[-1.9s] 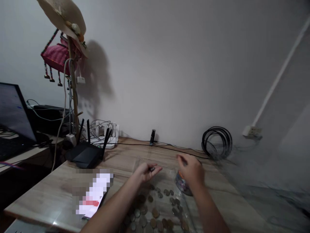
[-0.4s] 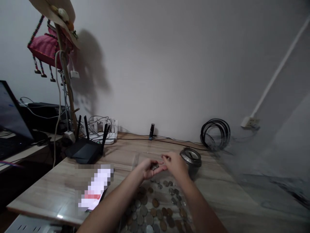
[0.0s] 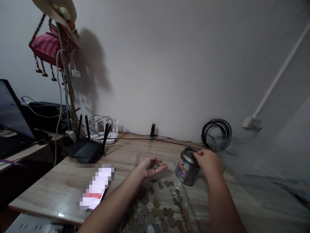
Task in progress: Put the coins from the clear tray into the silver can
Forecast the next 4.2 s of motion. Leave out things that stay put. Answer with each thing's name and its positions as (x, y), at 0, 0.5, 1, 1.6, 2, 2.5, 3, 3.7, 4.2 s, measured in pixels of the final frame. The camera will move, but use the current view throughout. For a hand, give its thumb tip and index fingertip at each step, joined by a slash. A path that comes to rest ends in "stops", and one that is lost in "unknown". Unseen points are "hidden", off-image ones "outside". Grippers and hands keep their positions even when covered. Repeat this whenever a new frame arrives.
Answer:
left hand: (157, 160)/(162, 161) (153, 154)/(162, 159) (155, 156)/(163, 162) (154, 156)/(161, 160) (148, 150)/(159, 155) (151, 150)/(157, 152) (143, 162)/(147, 163) (148, 200)/(150, 195) outside/(143, 232)
right hand: (195, 153)/(197, 157) (166, 160)/(164, 159) (190, 148)/(190, 150) (191, 151)/(193, 151) (176, 151)/(174, 150) (192, 149)/(193, 151) (191, 152)/(193, 152) (151, 232)/(146, 209) outside

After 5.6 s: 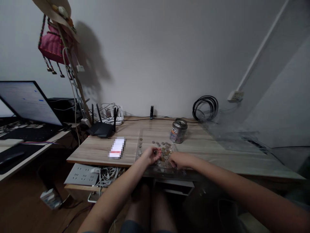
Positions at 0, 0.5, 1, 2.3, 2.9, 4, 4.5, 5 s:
left hand: (158, 149)/(160, 148) (158, 149)/(160, 148) (157, 148)/(161, 147) (158, 147)/(158, 145) (156, 146)/(156, 145) (153, 144)/(158, 144) (154, 145)/(160, 145) (148, 143)/(156, 142)
right hand: (179, 167)/(175, 168) (178, 167)/(176, 168) (160, 139)/(162, 143) (181, 119)/(181, 120) (157, 148)/(156, 149) (156, 148)/(157, 149) (181, 120)/(185, 120) (176, 120)/(178, 121)

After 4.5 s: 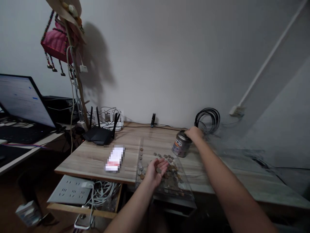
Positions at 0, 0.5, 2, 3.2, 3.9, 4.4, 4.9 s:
left hand: (158, 159)/(164, 159) (151, 156)/(160, 156) (157, 186)/(161, 183) (158, 157)/(163, 155) (161, 162)/(163, 158) (160, 156)/(160, 157) (160, 156)/(163, 157)
right hand: (186, 132)/(190, 133) (182, 133)/(184, 134) (178, 189)/(173, 187) (161, 155)/(158, 154) (165, 159)/(163, 160) (180, 134)/(180, 134) (161, 162)/(159, 161)

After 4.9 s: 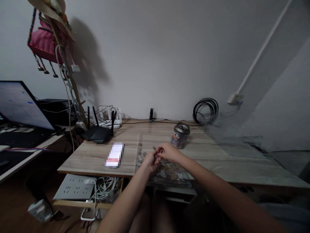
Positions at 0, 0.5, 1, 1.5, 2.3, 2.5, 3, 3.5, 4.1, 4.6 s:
left hand: (157, 149)/(160, 150) (149, 146)/(157, 147) (149, 145)/(158, 147) (149, 145)/(157, 147) (152, 144)/(158, 146) (154, 148)/(158, 148) (174, 175)/(168, 164) (162, 178)/(164, 173) (162, 178)/(165, 168) (164, 177)/(165, 167)
right hand: (158, 155)/(157, 154) (182, 124)/(182, 124) (163, 141)/(163, 143) (180, 126)/(184, 126) (174, 129)/(173, 131) (184, 124)/(185, 124) (163, 154)/(162, 152) (182, 182)/(172, 174) (181, 178)/(179, 179) (181, 180)/(179, 181)

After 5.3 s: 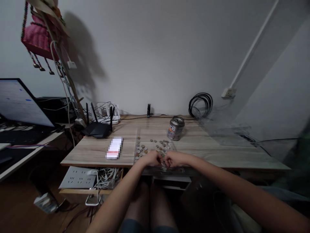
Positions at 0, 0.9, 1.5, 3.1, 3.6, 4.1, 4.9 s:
right hand: (172, 167)/(169, 169) (177, 117)/(179, 119) (161, 131)/(161, 134) (178, 117)/(178, 116) (155, 151)/(152, 151) (178, 116)/(178, 117) (171, 122)/(169, 124)

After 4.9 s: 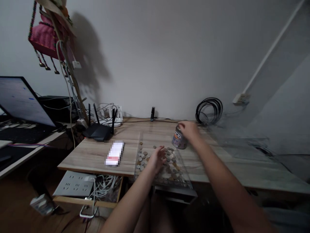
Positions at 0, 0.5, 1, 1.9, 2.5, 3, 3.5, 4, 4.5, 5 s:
left hand: (160, 146)/(164, 147) (164, 152)/(165, 150) (157, 177)/(156, 168) (157, 178)/(162, 179) (154, 151)/(158, 150) (161, 150)/(163, 156) (162, 153)/(165, 155) (162, 149)/(163, 155) (162, 156)/(164, 154) (160, 150)/(161, 153)
right hand: (177, 129)/(175, 130) (182, 124)/(183, 124) (176, 181)/(171, 174) (182, 179)/(180, 182) (159, 142)/(159, 145) (181, 122)/(183, 124) (169, 138)/(167, 138) (160, 146)/(161, 148) (184, 122)/(183, 123) (163, 141)/(163, 142)

